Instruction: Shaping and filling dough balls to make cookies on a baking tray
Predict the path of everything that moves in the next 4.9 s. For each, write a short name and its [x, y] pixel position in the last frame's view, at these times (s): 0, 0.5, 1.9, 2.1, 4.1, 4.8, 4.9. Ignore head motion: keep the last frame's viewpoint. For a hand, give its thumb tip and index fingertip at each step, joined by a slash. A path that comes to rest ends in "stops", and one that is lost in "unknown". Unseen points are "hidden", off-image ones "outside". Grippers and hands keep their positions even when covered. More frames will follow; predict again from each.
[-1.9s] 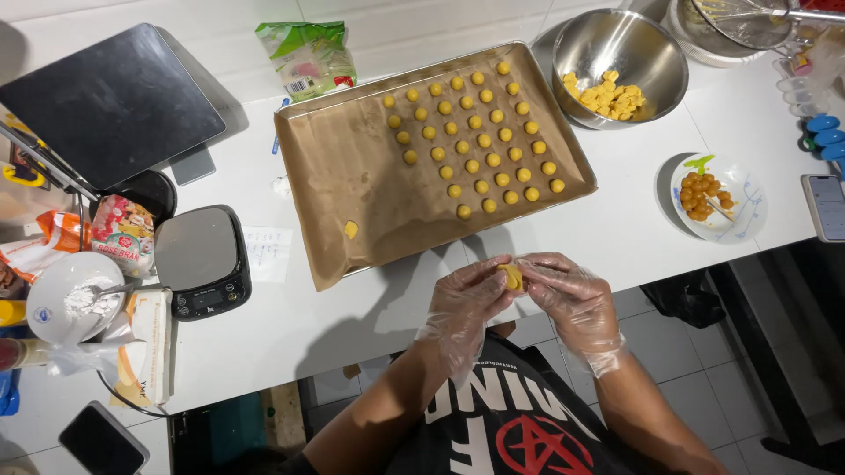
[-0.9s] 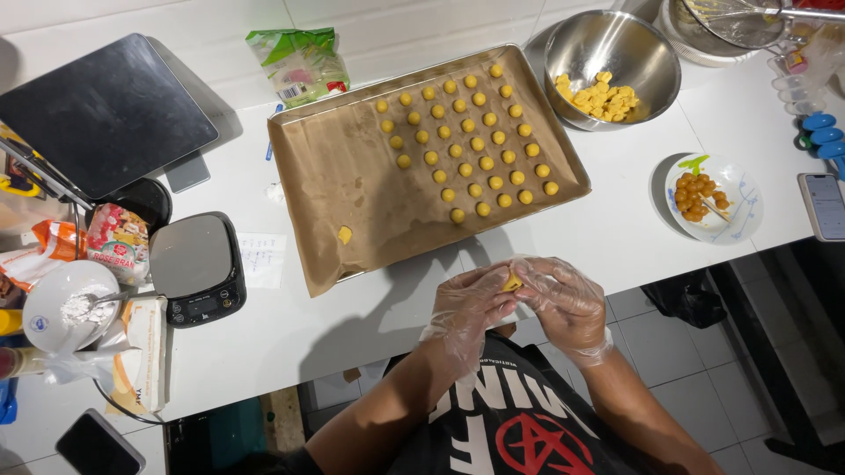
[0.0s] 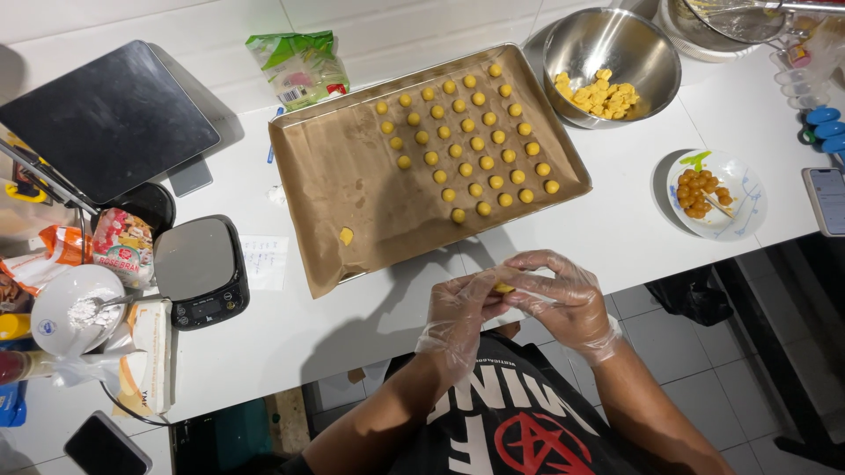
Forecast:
yellow dough ball: [503, 288] [513, 270] hidden hidden hidden hidden hidden
left hand: [500, 271]/[510, 279] [514, 280]/[506, 254] [494, 340]/[510, 214] [500, 308]/[544, 201] [591, 214]/[646, 179] [624, 206]/[688, 158] [594, 199]/[656, 148]
right hand: [504, 295]/[502, 282] [515, 288]/[525, 258] [573, 314]/[556, 210] [536, 325]/[525, 208] [720, 297]/[651, 202] [767, 334]/[755, 194] [774, 348]/[748, 218]

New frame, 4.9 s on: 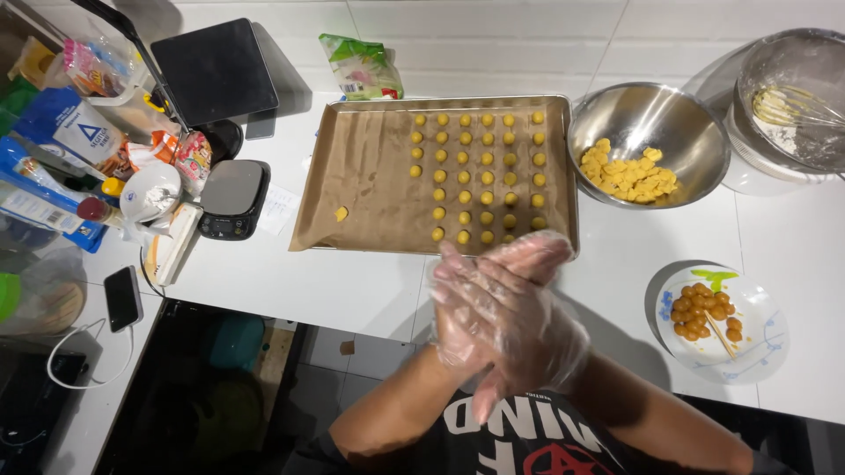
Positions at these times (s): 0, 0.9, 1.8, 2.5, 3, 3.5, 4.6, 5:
yellow dough ball: hidden [483, 285] [498, 304] [495, 305] [492, 310] [497, 296] [507, 300] [507, 307]
left hand: [418, 224]/[494, 201] [456, 230]/[497, 240] [468, 248]/[518, 226] [472, 259]/[503, 224] [452, 245]/[520, 214] [477, 243]/[525, 230] [508, 256]/[521, 235] [486, 252]/[528, 225]
right hand: [484, 416]/[471, 274] [601, 342]/[537, 234] [505, 320]/[503, 300] [521, 322]/[505, 278] [498, 328]/[486, 283] [520, 313]/[525, 274] [499, 304]/[520, 249] [523, 331]/[551, 255]

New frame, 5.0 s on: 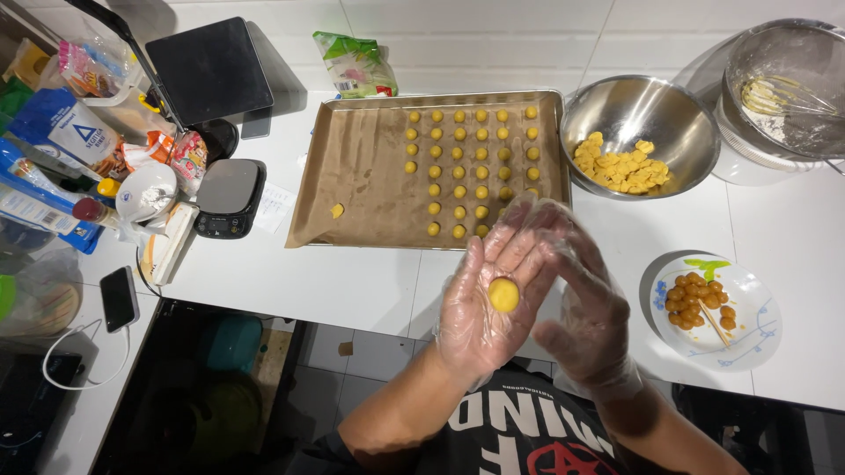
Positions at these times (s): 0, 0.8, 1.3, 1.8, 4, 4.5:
yellow dough ball: [503, 294] [458, 277] [401, 235] [344, 223] hidden hidden
left hand: [481, 239]/[522, 212] [428, 214]/[488, 194] [396, 183]/[426, 167] [350, 169]/[390, 161] unknown
right hand: [519, 315]/[545, 239] [459, 281]/[441, 261] [433, 228]/[436, 179] [305, 260]/[330, 162] [328, 233]/[321, 194] [279, 287]/[295, 181]

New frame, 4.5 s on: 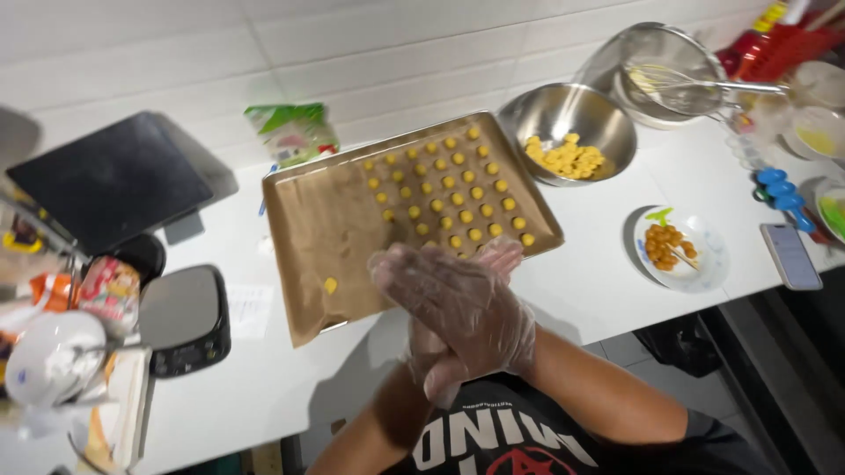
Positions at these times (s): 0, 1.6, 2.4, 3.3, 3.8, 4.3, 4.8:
yellow dough ball: hidden hidden [384, 330] [482, 293] [498, 285] [498, 274] [508, 281]
left hand: [377, 271]/[459, 241] [318, 305]/[367, 286] [338, 283]/[392, 247] [415, 247]/[454, 204] [429, 245]/[471, 193] [428, 240]/[467, 188] [427, 230]/[501, 200]
right hand: [430, 398]/[391, 277] [379, 363]/[339, 294] [446, 352]/[426, 278] [482, 313]/[465, 287] [506, 305]/[491, 285] [500, 297]/[489, 259] [525, 300]/[500, 283]

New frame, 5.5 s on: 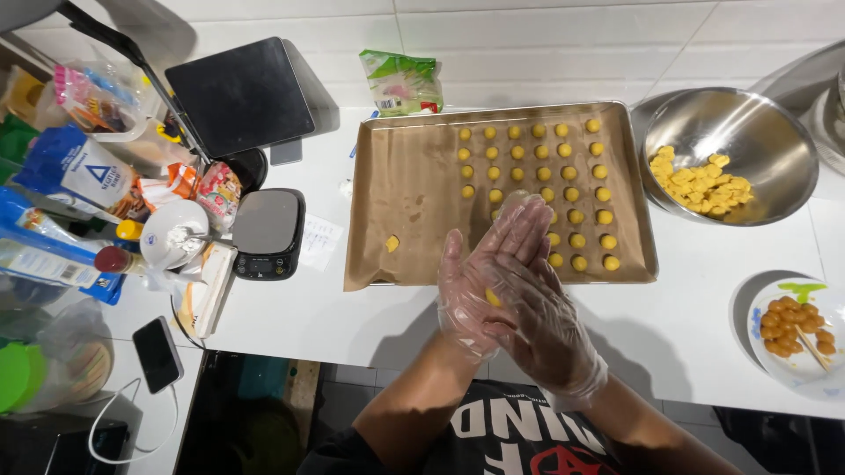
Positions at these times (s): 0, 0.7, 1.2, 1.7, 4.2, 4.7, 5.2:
yellow dough ball: [495, 297] [437, 311] [432, 307] [481, 217] [474, 214] stops
left hand: [455, 231]/[523, 203] [422, 253]/[473, 245] [418, 256]/[458, 248] [383, 235]/[414, 229] unknown
right hand: [487, 325]/[492, 281] [428, 324]/[424, 287] [419, 314]/[419, 295] [472, 229]/[472, 209] [682, 172]/[673, 162] [664, 176]/[662, 170] [766, 183]/[743, 169]

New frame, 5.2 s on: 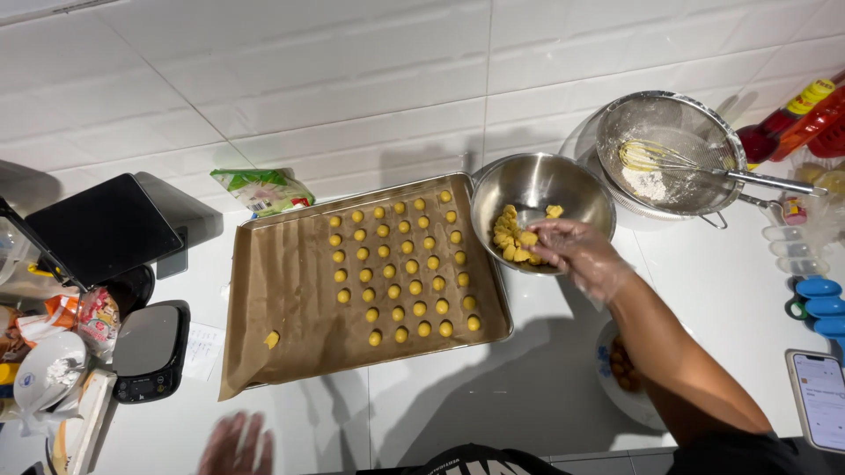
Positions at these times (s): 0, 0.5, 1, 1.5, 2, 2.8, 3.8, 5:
piece of yellow dough: [527, 239] [442, 402] [450, 416] [457, 430] [454, 446] outside outside [393, 419]
left hand: [218, 449]/[253, 403] [430, 355]/[456, 325] [448, 358]/[463, 340] [427, 378]/[476, 356] [435, 383]/[483, 367] [294, 450]/[350, 440] outside [378, 376]/[419, 355]
right hand: [540, 241]/[529, 229] [449, 408]/[438, 391] [459, 408]/[444, 401] [480, 398]/[460, 395] [454, 431]/[449, 384] [344, 471]/[351, 424] outside [684, 394]/[679, 391]

